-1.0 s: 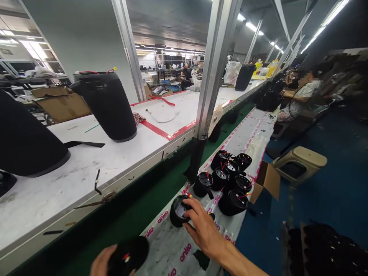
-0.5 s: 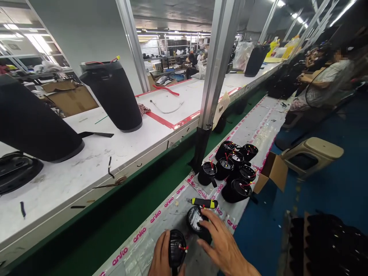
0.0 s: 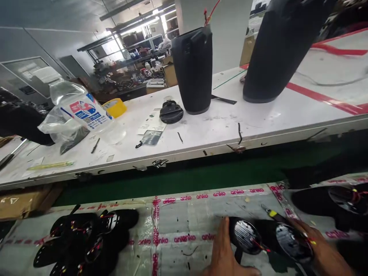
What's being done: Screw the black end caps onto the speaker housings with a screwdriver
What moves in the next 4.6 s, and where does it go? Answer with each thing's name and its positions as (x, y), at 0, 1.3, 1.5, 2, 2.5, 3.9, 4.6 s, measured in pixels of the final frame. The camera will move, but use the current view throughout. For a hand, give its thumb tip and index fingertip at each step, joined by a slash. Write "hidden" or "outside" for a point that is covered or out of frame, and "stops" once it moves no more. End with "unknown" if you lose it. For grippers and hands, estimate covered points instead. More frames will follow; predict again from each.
black cylindrical speaker housing: (244, 235) outside outside outside outside outside outside
yellow and black utility knife: (275, 215) outside outside outside outside hidden outside
left hand: outside/(226, 220) outside outside outside outside (267, 250)/(253, 240) outside/(264, 233)

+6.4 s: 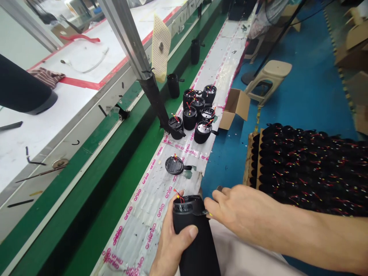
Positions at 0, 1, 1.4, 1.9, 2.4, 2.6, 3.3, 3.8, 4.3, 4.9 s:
black cylindrical speaker housing: (194, 236) (151, 199) (146, 199) (147, 194) stops
black cylindrical speaker housing: (174, 166) (172, 168) (178, 169) (186, 219) (192, 229) (191, 230) (199, 231) (202, 230) (199, 229) (196, 232)
yellow and black utility knife: (210, 215) (175, 167) (185, 161) (202, 177) (213, 207) (211, 208) (215, 213) (213, 196) (220, 192) (213, 216)
left hand: (194, 224)/(181, 193) (156, 197)/(137, 195) (152, 194)/(124, 193) (173, 204)/(179, 179) (186, 213)/(184, 188) (187, 214)/(183, 189) (200, 216)/(183, 191) (188, 212)/(187, 189) (187, 217)/(197, 195) (198, 218)/(187, 193)
right hand: (221, 212)/(219, 218) (174, 180)/(168, 158) (179, 171)/(178, 156) (194, 184)/(191, 170) (210, 209)/(213, 208) (215, 206)/(216, 211) (230, 212)/(221, 215) (201, 207)/(201, 197) (208, 196)/(206, 190) (216, 212)/(216, 216)

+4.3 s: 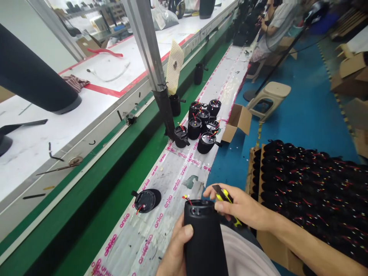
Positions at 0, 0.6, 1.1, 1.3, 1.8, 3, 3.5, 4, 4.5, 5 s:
black cylindrical speaker housing: (205, 238) (201, 241) (202, 244) (202, 244) (205, 243) (205, 243) (206, 243) (204, 244) (198, 241) (196, 239)
yellow and black utility knife: (225, 202) (218, 227) (217, 226) (216, 227) (217, 227) (219, 224) (226, 223) (221, 221) (213, 225) (209, 223)
left hand: (192, 225)/(201, 204) (203, 227)/(191, 200) (205, 227)/(189, 200) (209, 227)/(189, 201) (211, 230)/(192, 201) (208, 226)/(192, 200) (203, 226)/(191, 198) (194, 223)/(189, 203) (196, 221)/(184, 204) (196, 218)/(176, 204)
right hand: (214, 205)/(211, 199) (220, 222)/(221, 227) (232, 220)/(225, 228) (235, 225)/(225, 230) (232, 223)/(228, 229) (223, 217)/(226, 223) (220, 222)/(221, 220) (217, 223)/(221, 227) (212, 229)/(214, 228) (227, 237)/(211, 222)

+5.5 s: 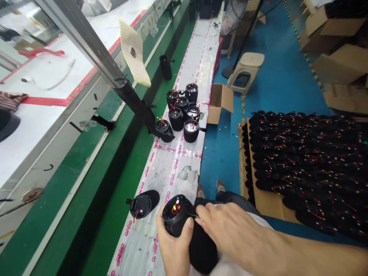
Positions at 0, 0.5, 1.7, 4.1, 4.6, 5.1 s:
black cylindrical speaker housing: (190, 232) (193, 239) (183, 229) hidden hidden (312, 200)
yellow and black utility knife: (197, 218) (196, 214) (196, 213) (174, 167) stops
left hand: (186, 213)/(168, 204) (178, 221)/(173, 202) (184, 215)/(160, 206) unknown
right hand: (219, 229)/(197, 213) (200, 216)/(203, 216) (218, 218)/(207, 220) unknown

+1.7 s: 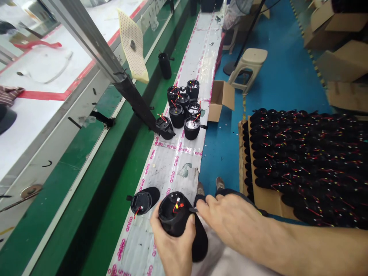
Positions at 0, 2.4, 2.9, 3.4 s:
black cylindrical speaker housing: (183, 225) hidden hidden (310, 198)
yellow and black utility knife: (197, 210) (174, 165) stops

